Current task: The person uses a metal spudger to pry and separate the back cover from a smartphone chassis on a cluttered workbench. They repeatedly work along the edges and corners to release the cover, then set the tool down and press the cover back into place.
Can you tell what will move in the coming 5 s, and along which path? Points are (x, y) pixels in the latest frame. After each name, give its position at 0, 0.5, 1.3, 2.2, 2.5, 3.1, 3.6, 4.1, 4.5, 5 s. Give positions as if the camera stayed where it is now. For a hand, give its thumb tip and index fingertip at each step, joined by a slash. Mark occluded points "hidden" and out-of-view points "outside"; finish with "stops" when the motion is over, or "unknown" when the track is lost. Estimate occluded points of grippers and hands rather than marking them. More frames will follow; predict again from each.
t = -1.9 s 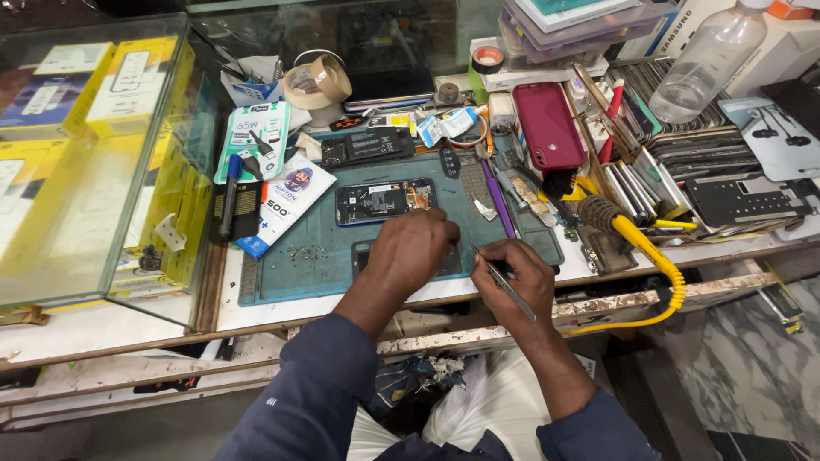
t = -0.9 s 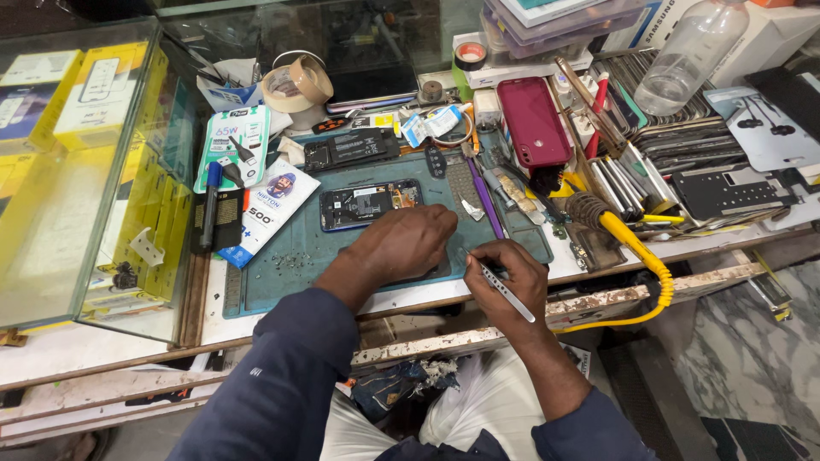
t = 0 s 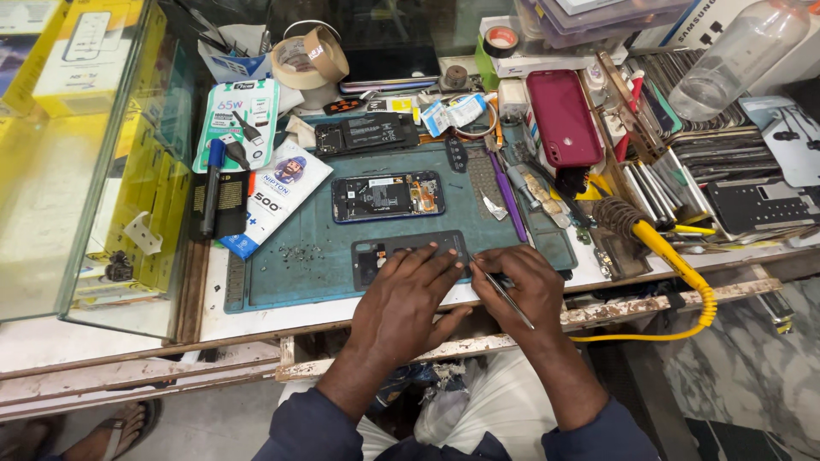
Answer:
slim metal spudger (tweezer-like tool): (504, 295) (506, 296) (498, 296) (499, 289) (504, 294) (499, 289) (509, 293) (518, 289) (531, 290) (535, 290)
left hand: (467, 311)/(456, 265) (463, 310)/(454, 265) (463, 310)/(454, 266) (465, 309)/(453, 264) (466, 309)/(454, 264) (467, 309)/(455, 263) (466, 310)/(454, 265) (464, 259)/(459, 248) (467, 242)/(466, 243) (459, 236)/(465, 230)
right hand: (476, 269)/(484, 265) (474, 271)/(483, 267) (472, 271)/(479, 263) (473, 265)/(479, 259) (475, 268)/(483, 264) (472, 265)/(479, 261) (478, 264)/(486, 262) (486, 256)/(494, 252) (496, 253)/(505, 250) (498, 254)/(506, 249)

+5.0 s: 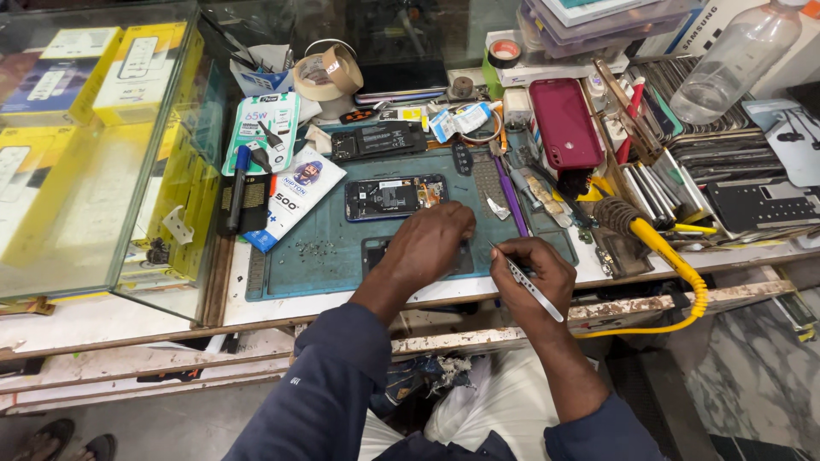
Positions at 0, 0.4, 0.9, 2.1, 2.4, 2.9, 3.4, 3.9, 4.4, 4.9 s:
left hand: (458, 236)/(465, 230) (459, 261)/(461, 238) (454, 275)/(454, 273) (450, 306)/(442, 260) stops
right hand: (495, 252)/(503, 248) (492, 266)/(497, 258) (482, 284)/(489, 272) (489, 266)/(491, 259) (489, 273)/(496, 271) (489, 271)/(494, 266) (485, 274)/(490, 268) stops

